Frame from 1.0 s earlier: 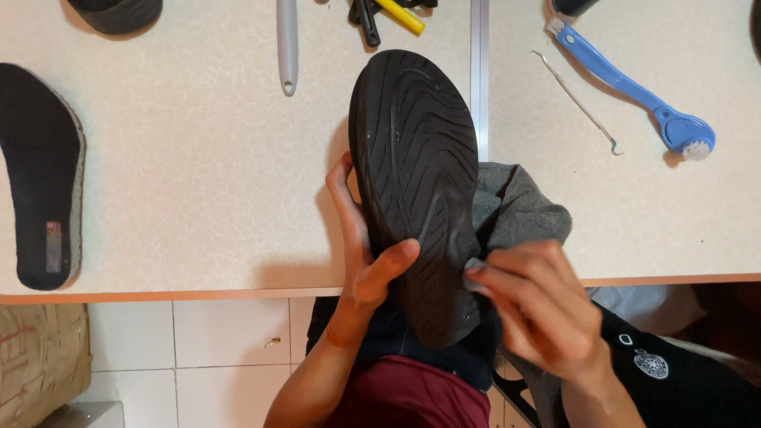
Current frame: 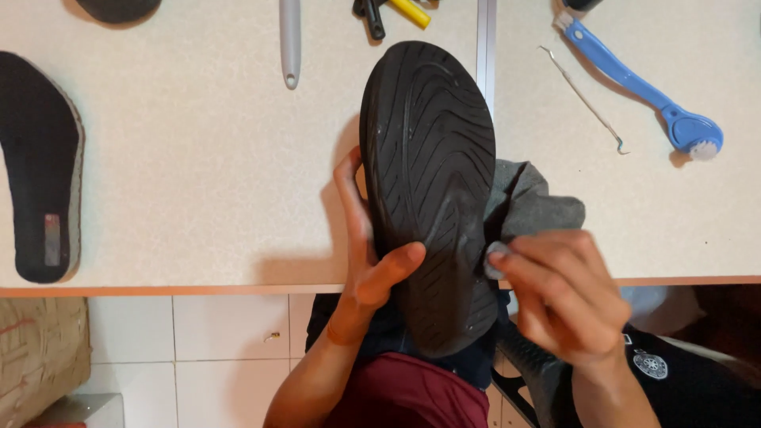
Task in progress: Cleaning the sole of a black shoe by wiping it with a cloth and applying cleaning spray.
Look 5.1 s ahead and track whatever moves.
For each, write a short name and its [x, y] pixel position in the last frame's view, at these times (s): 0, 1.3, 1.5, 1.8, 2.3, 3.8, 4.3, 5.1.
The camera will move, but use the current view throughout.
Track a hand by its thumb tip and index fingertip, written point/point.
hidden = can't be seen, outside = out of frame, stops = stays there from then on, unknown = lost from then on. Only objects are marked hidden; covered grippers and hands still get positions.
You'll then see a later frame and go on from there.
black shoe: [432, 193] [430, 198] [430, 195] [427, 196] [424, 197] [415, 197] [421, 204] [422, 206]
left hand: [422, 243]/[368, 144] [423, 249]/[363, 150] [423, 248]/[366, 147] [429, 252]/[364, 153] [422, 255]/[360, 154] [412, 247]/[352, 152] [409, 258]/[356, 158] [418, 258]/[362, 160]
right hand: [505, 266]/[500, 258] [500, 250]/[497, 248] [510, 268]/[506, 255] [498, 258]/[490, 249] [503, 266]/[501, 255] [481, 282]/[480, 273] [504, 263]/[502, 262] [485, 278]/[478, 268]

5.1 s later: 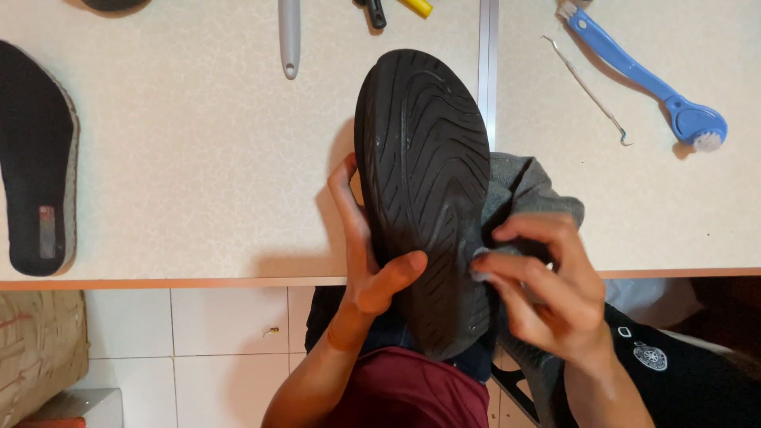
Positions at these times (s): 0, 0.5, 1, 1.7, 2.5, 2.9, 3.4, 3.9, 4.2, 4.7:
right hand: [490, 271]/[482, 261] [482, 273]/[475, 268] [489, 265]/[483, 263] [499, 233]/[497, 240] [493, 260]/[494, 261] [487, 253]/[489, 255] [505, 273]/[496, 264] [509, 270]/[497, 263] [508, 266]/[496, 265] [518, 262]/[520, 263]

